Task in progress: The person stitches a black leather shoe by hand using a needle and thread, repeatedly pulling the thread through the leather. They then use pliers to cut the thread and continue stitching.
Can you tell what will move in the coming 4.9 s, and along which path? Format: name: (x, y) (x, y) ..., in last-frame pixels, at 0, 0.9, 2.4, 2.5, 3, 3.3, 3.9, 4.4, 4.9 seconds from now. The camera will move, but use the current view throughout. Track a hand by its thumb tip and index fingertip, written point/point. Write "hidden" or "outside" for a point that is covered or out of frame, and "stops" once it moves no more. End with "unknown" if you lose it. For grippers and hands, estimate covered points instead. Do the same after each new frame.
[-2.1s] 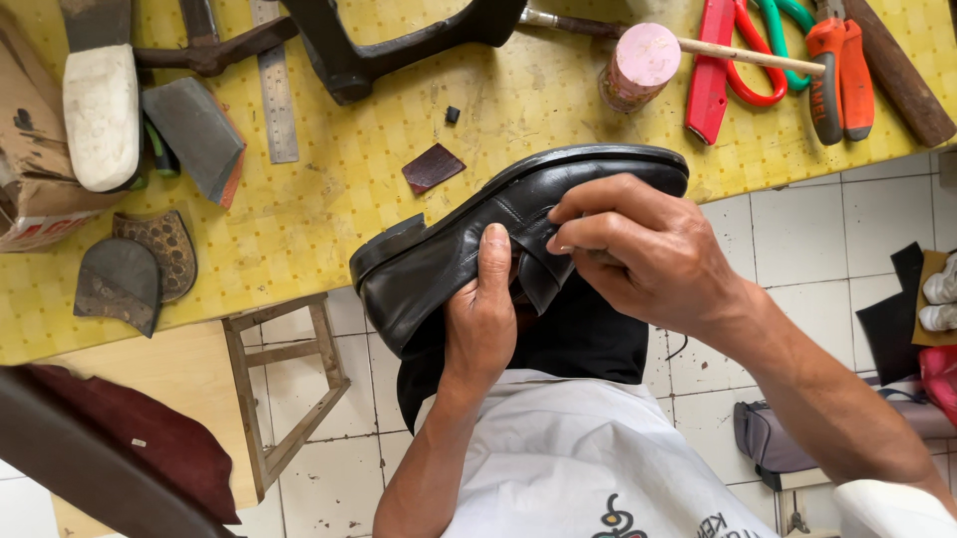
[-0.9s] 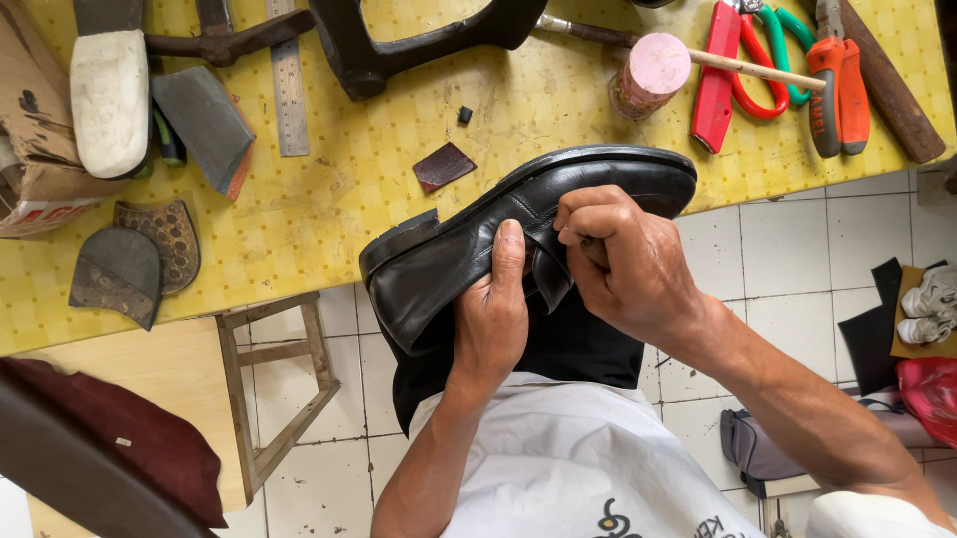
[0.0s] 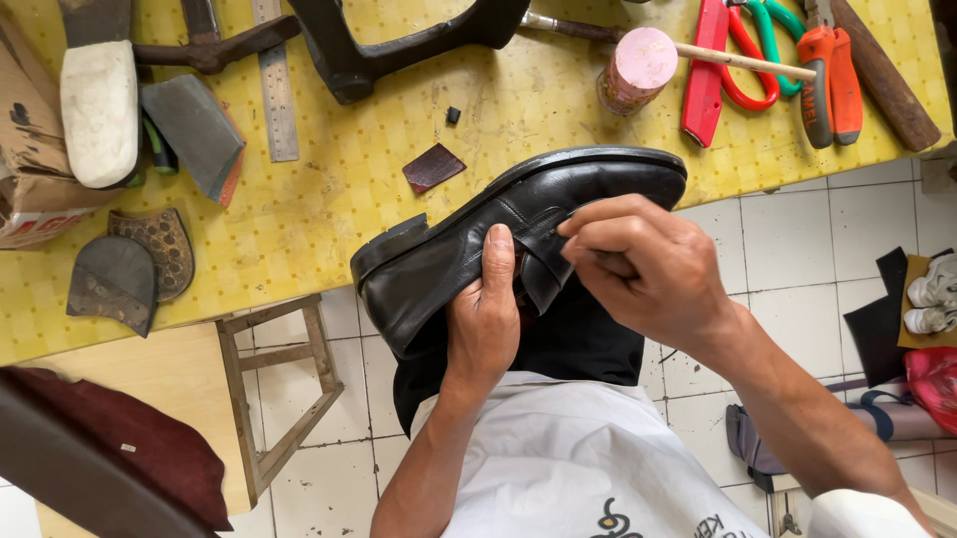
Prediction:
black leather loafer: (508, 227) (496, 232) (502, 237) (501, 238) (503, 242) (503, 238) (512, 250) stops
wooden-handled stitching awl: (606, 260) (553, 249) (570, 283) (560, 281) (586, 274) (583, 276) (597, 299) (609, 295) (601, 289)
left hand: (496, 229)/(506, 203) (494, 229)/(511, 200) (504, 241)/(514, 210) (504, 241)/(510, 208) (512, 249)/(517, 220) (509, 245)/(510, 210) (514, 261)/(511, 227) (513, 254)/(502, 217) (510, 249)/(504, 214)
right hand: (574, 240)/(570, 250) (558, 226)/(547, 238) (552, 266)/(562, 265) (547, 271)/(555, 264) (563, 234)/(563, 266) (569, 238)/(562, 271) (567, 264)/(582, 287) (579, 266)/(590, 293) (588, 274)/(573, 292)

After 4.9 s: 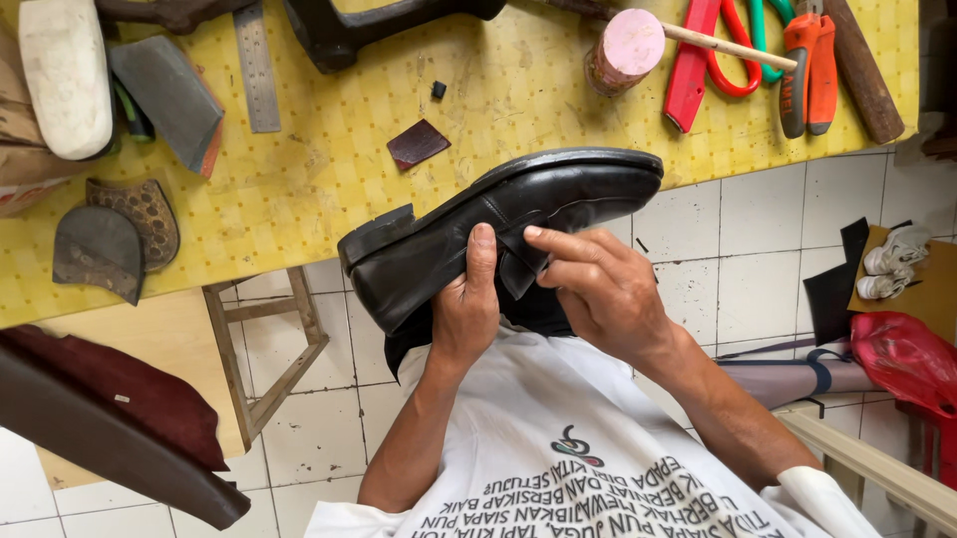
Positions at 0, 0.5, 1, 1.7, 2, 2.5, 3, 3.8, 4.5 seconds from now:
wooden-handled stitching awl: (568, 275) (605, 270) (583, 245) (577, 239) (581, 233) (594, 234) (572, 236) (560, 236) (559, 257)
right hand: (558, 260)/(542, 278) (579, 269)/(571, 254) (570, 255)/(552, 231) (564, 247)/(546, 225) (567, 241)/(546, 230) (565, 232)/(547, 212) (555, 241)/(541, 221) (552, 240)/(531, 221) (522, 248)/(537, 226)

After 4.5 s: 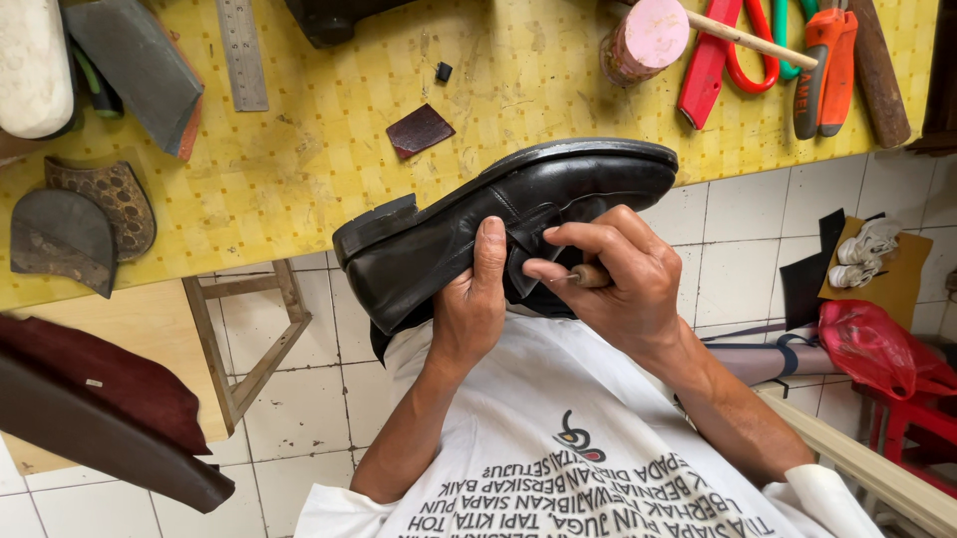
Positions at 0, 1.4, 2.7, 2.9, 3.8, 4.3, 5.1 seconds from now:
black leather loafer: (495, 221) (465, 221) (509, 203) (498, 212) (492, 204) (482, 211) (473, 218)
wooden-handled stitching awl: (585, 276) (568, 249) (709, 134) (696, 115) (658, 101) stops
orange-handled cutting pliers: (827, 55) (827, 55) (827, 55) (827, 55) (905, 156) (620, 204) (606, 232)
left hand: (499, 226)/(502, 194) (489, 214)/(498, 182) (496, 192)/(515, 168) (478, 207)/(506, 192) (499, 194)/(523, 189) (497, 198)/(527, 183) (490, 202)/(519, 182)
right hand: (535, 254)/(552, 232) (528, 222)/(508, 229) (701, 152)/(714, 103) (693, 115)/(713, 86) (844, 160)/(874, 132) (676, 245)/(639, 218) (599, 251)/(635, 272)

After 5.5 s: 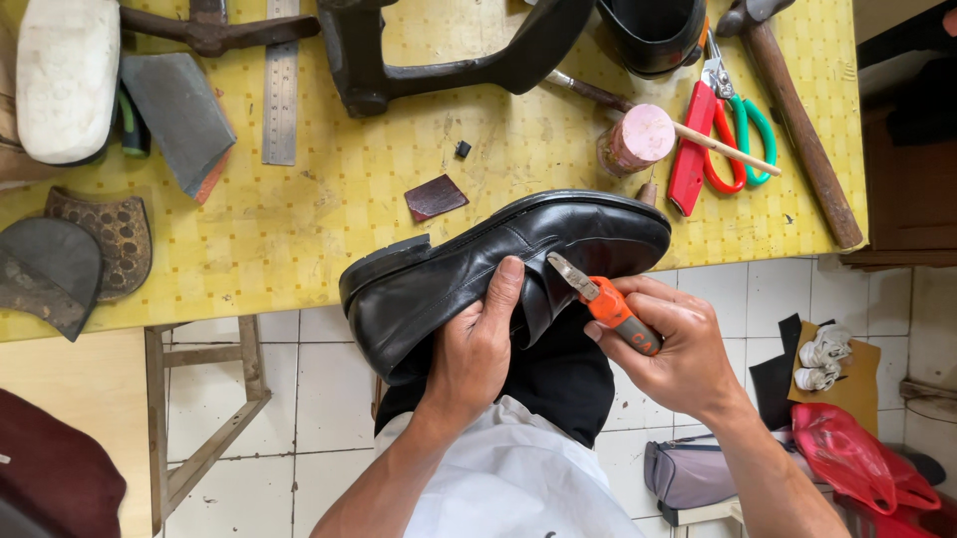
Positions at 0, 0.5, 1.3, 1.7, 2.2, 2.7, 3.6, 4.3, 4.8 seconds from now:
black leather loafer: (498, 273) (507, 274) (497, 281) (506, 275) (506, 279) (521, 285) (520, 292) (524, 299) (530, 277)
orange-handled cutting pliers: (604, 302) (609, 299) (723, 324) (743, 315) (746, 283) (630, 302) (758, 298) (793, 173) (786, 177)
left hand: (514, 265)/(532, 249) (515, 263)/(529, 245) (499, 277)/(511, 266) (503, 276)/(513, 264) (506, 275)/(515, 264) (529, 281)/(532, 254) (555, 298)/(554, 263) (535, 292)/(532, 280) (537, 253)/(514, 231)
right hand: (590, 322)/(632, 346) (591, 330)/(596, 346) (715, 348)/(685, 329) (751, 341)/(746, 316) (733, 307)/(745, 280) (672, 319)/(657, 307) (729, 314)/(758, 314) (761, 193)/(816, 160) (649, 194)/(660, 158)

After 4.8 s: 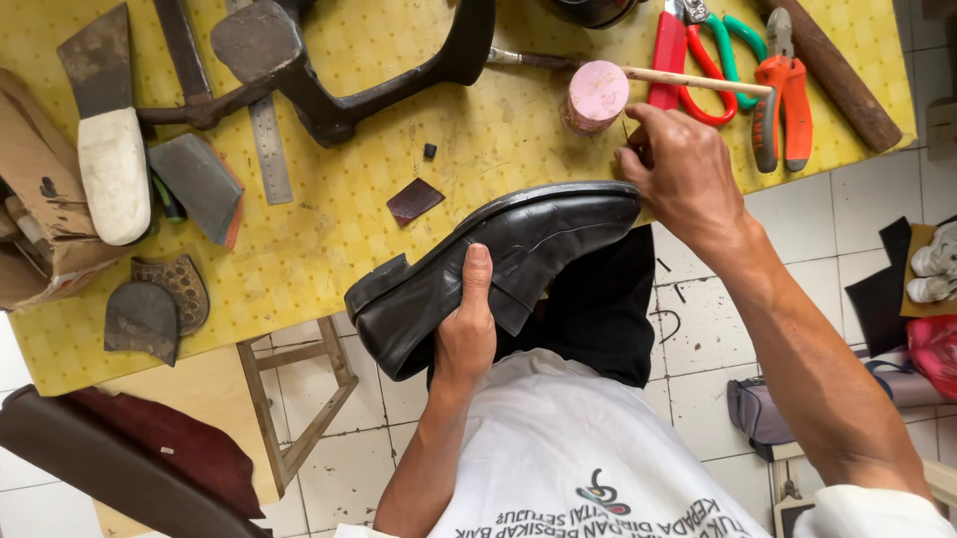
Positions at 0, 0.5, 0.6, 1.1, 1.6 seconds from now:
wooden-handled stitching awl: (636, 145) (664, 257) (585, 281) (550, 255) (558, 249)
right hand: (621, 150)/(625, 111) (640, 237)/(622, 211) (572, 296)/(568, 267) (536, 272)/(520, 260) (541, 263)/(524, 255)

